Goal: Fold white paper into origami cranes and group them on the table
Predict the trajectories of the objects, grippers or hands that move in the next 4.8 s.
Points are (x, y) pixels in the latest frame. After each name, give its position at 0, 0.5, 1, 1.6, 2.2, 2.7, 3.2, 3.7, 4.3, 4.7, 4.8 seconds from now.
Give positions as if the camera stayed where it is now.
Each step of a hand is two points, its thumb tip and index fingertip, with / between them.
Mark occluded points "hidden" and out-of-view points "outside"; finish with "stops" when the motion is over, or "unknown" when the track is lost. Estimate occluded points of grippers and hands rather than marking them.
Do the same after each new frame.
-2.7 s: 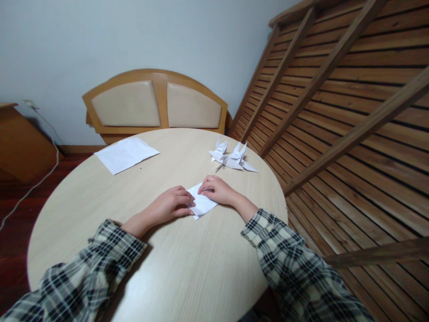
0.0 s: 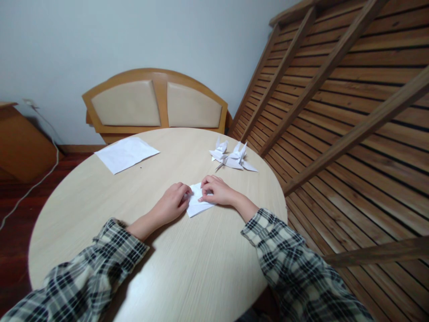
left hand: (187, 198)/(191, 196) (187, 196)/(191, 195) (185, 193)/(189, 193) (184, 193)/(188, 193) (188, 195)/(188, 192) (188, 196)/(188, 192) (187, 196)/(187, 186) (187, 197)/(189, 185) (186, 195)/(190, 191) (187, 196)/(192, 197) (187, 198)/(192, 198)
right hand: (199, 201)/(204, 198) (200, 199)/(200, 196) (202, 204)/(198, 196) (207, 205)/(198, 198) (201, 198)/(196, 193) (200, 195)/(195, 189) (196, 194)/(195, 185) (196, 195)/(197, 186) (198, 196)/(198, 190) (198, 196)/(199, 194) (198, 196)/(199, 195)

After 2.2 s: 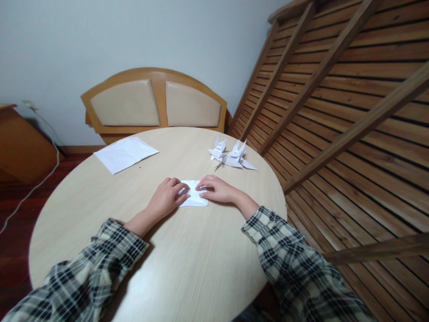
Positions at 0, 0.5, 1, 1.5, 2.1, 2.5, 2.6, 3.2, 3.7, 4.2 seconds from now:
left hand: (188, 194)/(188, 191) (188, 195)/(188, 191) (187, 195)/(187, 185) (187, 195)/(188, 184) (185, 194)/(190, 190) (187, 195)/(192, 196) (187, 196)/(192, 197) (186, 207)/(196, 198) (186, 206)/(194, 196) (183, 206)/(192, 196)
right hand: (200, 197)/(195, 192) (199, 193)/(195, 188) (196, 193)/(195, 184) (196, 194)/(197, 185) (198, 195)/(198, 189) (198, 194)/(199, 193) (198, 195)/(199, 194) (203, 192)/(199, 193) (203, 191)/(193, 192) (204, 189)/(196, 191)

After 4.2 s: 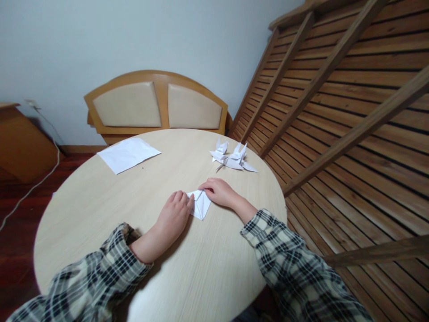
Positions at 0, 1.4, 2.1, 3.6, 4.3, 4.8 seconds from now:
partly folded white origami paper: (198, 203) (196, 203) (195, 202) (192, 199) (193, 195) (195, 196)
left hand: (185, 206)/(194, 197) (185, 195)/(186, 195) (186, 194)/(191, 191) (185, 194)/(189, 188) (183, 195)/(188, 194) (184, 198)/(194, 193)

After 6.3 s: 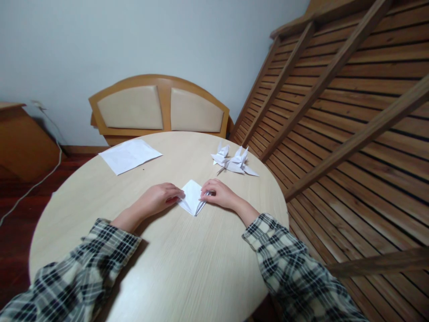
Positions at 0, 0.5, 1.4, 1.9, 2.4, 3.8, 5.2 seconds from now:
left hand: (178, 197)/(185, 197) (179, 193)/(181, 194) (180, 189)/(179, 192) (180, 188)/(179, 191) (179, 190)/(173, 195) (178, 182)/(183, 183) (185, 193)/(184, 192)
right hand: (198, 200)/(201, 197) (200, 194)/(200, 196) (203, 188)/(207, 196) (203, 187)/(210, 194) (201, 188)/(206, 195) (205, 184)/(204, 188) (201, 188)/(201, 193)

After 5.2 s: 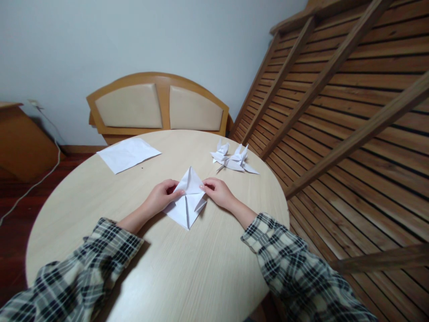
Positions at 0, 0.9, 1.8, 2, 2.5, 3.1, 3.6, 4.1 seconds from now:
partly folded white origami paper: (187, 199) (183, 203) (181, 206) (185, 199) (188, 197) stops
left hand: (185, 192)/(184, 190) (182, 187)/(173, 199) (179, 182)/(178, 189) (181, 186)/(181, 188) (183, 189)/(177, 194) (185, 190)/(181, 196) stops
right hand: (201, 187)/(201, 192) (198, 190)/(197, 194) (196, 192)/(193, 194) (201, 186)/(196, 188) (200, 188)/(196, 183) (199, 194)/(196, 179) (199, 191)/(197, 186) (198, 189)/(199, 191)

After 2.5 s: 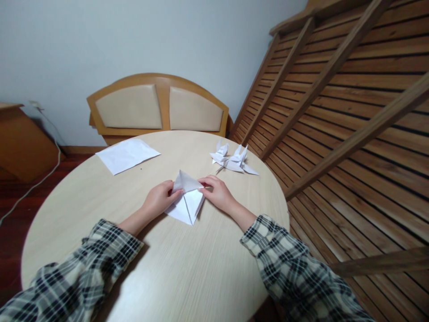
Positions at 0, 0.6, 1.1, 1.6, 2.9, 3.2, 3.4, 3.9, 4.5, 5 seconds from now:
right hand: (199, 189)/(195, 184) (198, 195)/(195, 180) (198, 192)/(196, 187) (197, 190)/(198, 192) (202, 186)/(202, 191) (200, 184)/(200, 188) (201, 183)/(200, 189) (202, 188)/(197, 188) (199, 193)/(194, 195) (197, 190)/(194, 197)

